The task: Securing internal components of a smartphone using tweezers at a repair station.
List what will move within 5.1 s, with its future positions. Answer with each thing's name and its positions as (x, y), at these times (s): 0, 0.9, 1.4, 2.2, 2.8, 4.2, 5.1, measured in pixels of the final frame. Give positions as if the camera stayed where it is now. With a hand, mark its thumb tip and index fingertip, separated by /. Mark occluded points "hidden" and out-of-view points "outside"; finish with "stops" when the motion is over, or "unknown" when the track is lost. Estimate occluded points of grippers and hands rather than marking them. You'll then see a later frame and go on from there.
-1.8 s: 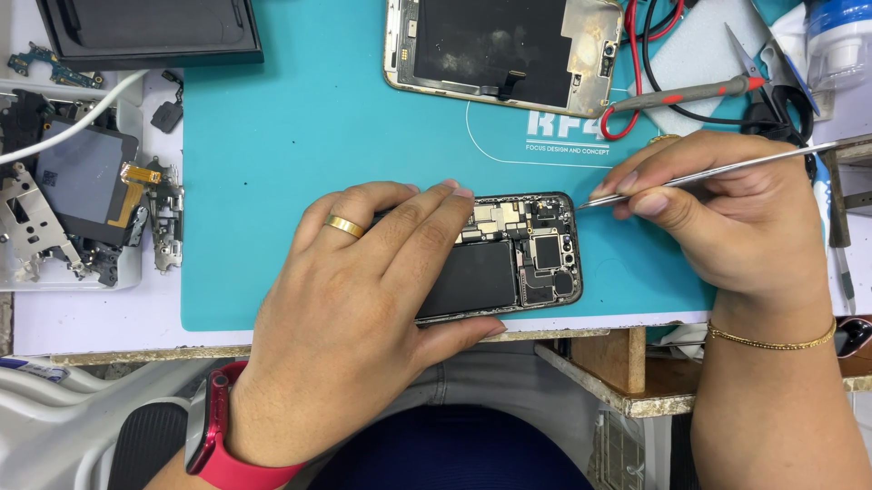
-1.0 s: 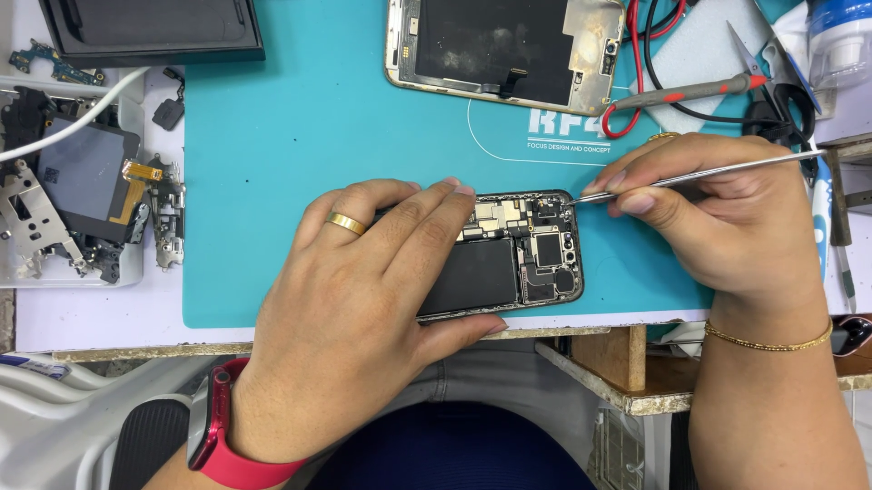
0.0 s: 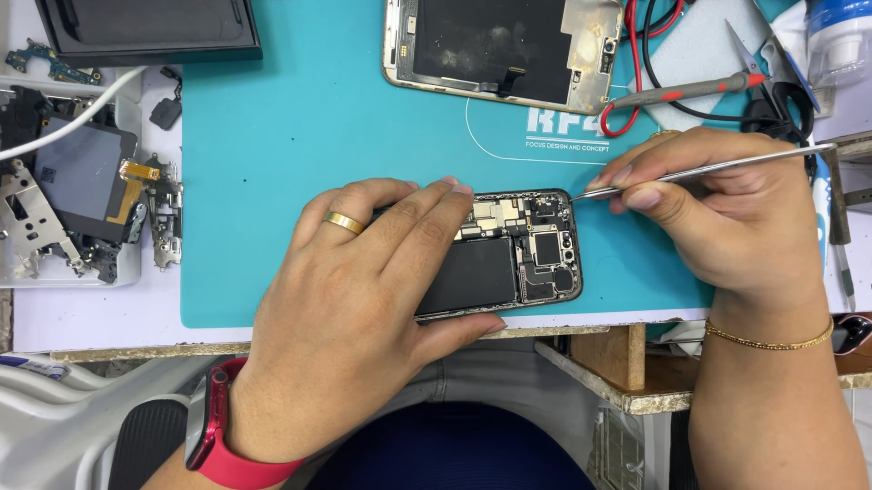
curved metal tweezers: (706, 170) (704, 172) (705, 171) (702, 173) (704, 172) (691, 229) (721, 180)
right hand: (625, 189)/(623, 197) (625, 192)/(627, 190) (628, 193)/(628, 188) (623, 192)/(622, 193) (627, 183)/(624, 198) (603, 202)/(604, 218) (634, 186)/(634, 188)

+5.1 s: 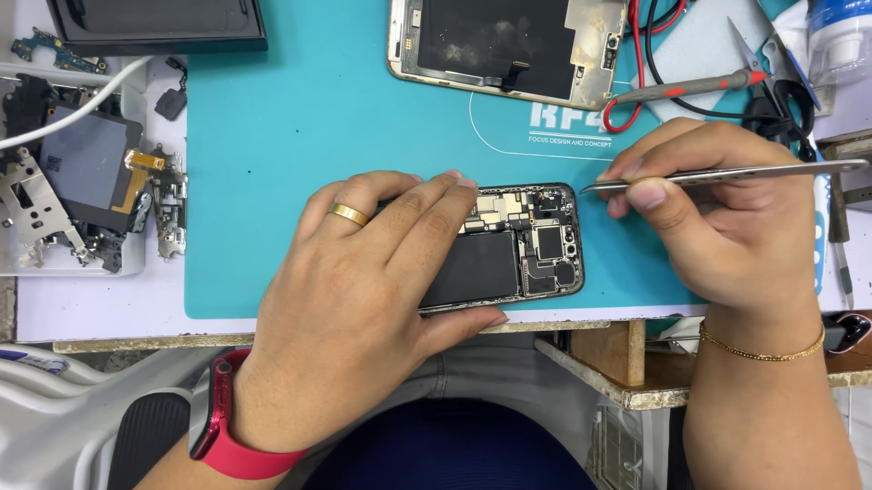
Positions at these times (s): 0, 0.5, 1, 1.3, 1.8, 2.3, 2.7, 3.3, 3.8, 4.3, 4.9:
curved metal tweezers: (722, 174) (716, 180) (712, 182) (710, 181) (715, 171) (711, 178) (716, 179) (709, 182) (705, 178) (714, 170) (708, 179)
right hand: (635, 180)/(635, 183) (631, 198)/(630, 185) (627, 196)/(623, 195) (627, 191)/(623, 199) (637, 183)/(630, 192) (625, 193)/(624, 200) (633, 193)/(632, 185) (624, 194)/(621, 197) (620, 186)/(620, 196) (639, 184)/(637, 194) (622, 195)/(622, 197)

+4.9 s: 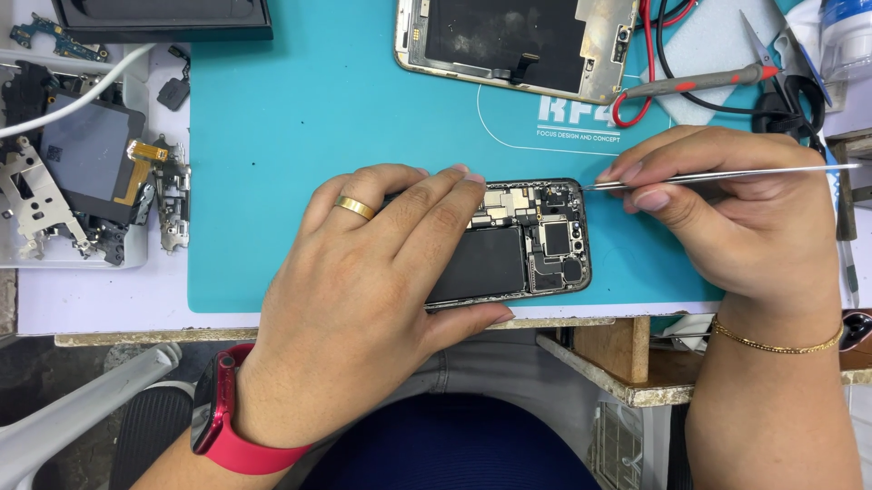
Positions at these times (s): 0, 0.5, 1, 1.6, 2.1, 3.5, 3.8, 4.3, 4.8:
curved metal tweezers: (719, 176) (715, 177) (724, 169) (734, 167) (742, 164) (722, 220) (708, 225) (693, 229) (686, 236)
left hand: (511, 312)/(471, 189) (512, 313)/(472, 188) (512, 311)/(472, 189) (511, 311)/(470, 191) (515, 312)/(475, 191) (521, 327)/(493, 205) (509, 308)/(473, 176) stops
right hand: (631, 191)/(631, 194) (628, 184)/(628, 188) (649, 179)/(645, 188) (675, 181)/(667, 172) (683, 183)/(674, 166) (620, 192)/(676, 198) (617, 193)/(664, 207) (605, 195)/(649, 217) (603, 194)/(647, 218)

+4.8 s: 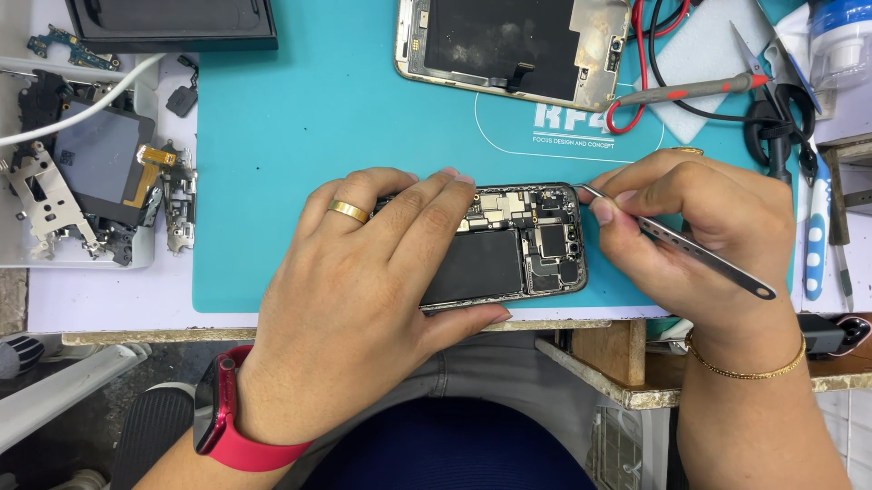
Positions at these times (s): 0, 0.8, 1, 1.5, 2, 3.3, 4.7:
curved metal tweezers: (674, 241) (676, 245) (649, 268) (714, 226) (685, 237) (678, 263) (715, 221)
left hand: (506, 316)/(463, 186) (507, 314)/(463, 189) (510, 314)/(462, 187) (508, 317)/(460, 190) (507, 316)/(462, 192) (508, 315)/(461, 193) (492, 332)/(469, 199)
right hand: (594, 200)/(636, 224) (597, 203)/(631, 225) (591, 211)/(622, 244) (627, 188)/(658, 193) (597, 200)/(619, 215) (592, 220)/(613, 237) (617, 209)/(651, 208)

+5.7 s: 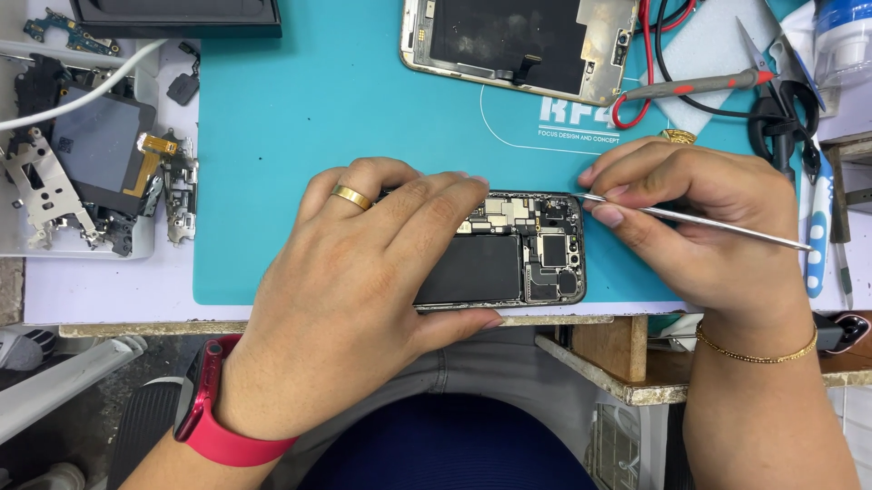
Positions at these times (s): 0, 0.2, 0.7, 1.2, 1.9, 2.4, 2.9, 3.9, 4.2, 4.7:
curved metal tweezers: (695, 220) (693, 216) (705, 209) (697, 212) (698, 199) (713, 201) (744, 193) (704, 204) (702, 195) (709, 187)
right hand: (595, 208)/(621, 210) (595, 208)/(621, 209) (610, 204)/(630, 200) (601, 207)/(621, 201) (600, 200)/(624, 194) (615, 209)/(629, 200) (653, 184)/(669, 176) (615, 199)/(623, 198) (614, 195)/(630, 194) (619, 190)/(630, 191)

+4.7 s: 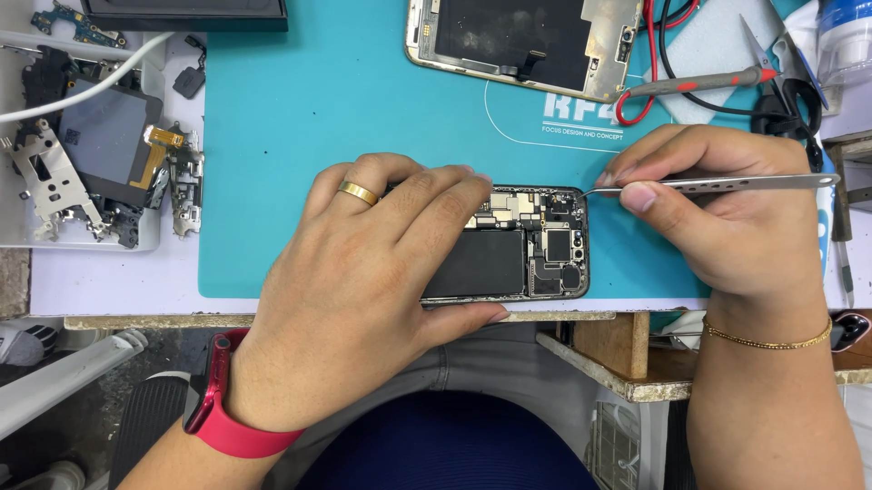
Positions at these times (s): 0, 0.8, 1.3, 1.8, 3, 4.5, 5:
curved metal tweezers: (713, 184) (722, 183) (718, 170) (721, 170) (737, 163) (715, 183) (703, 187)
left hand: (505, 316)/(478, 186) (505, 317)/(478, 188) (526, 231)/(539, 168) (559, 195)/(632, 141) (569, 179)/(634, 125) (475, 315)/(469, 194) (479, 318)/(459, 191)
right hand: (623, 187)/(634, 187) (636, 185)/(645, 183) (639, 167)/(645, 168) (638, 169)/(643, 166) (654, 156)/(659, 157) (630, 185)/(663, 181) (618, 191)/(654, 191)

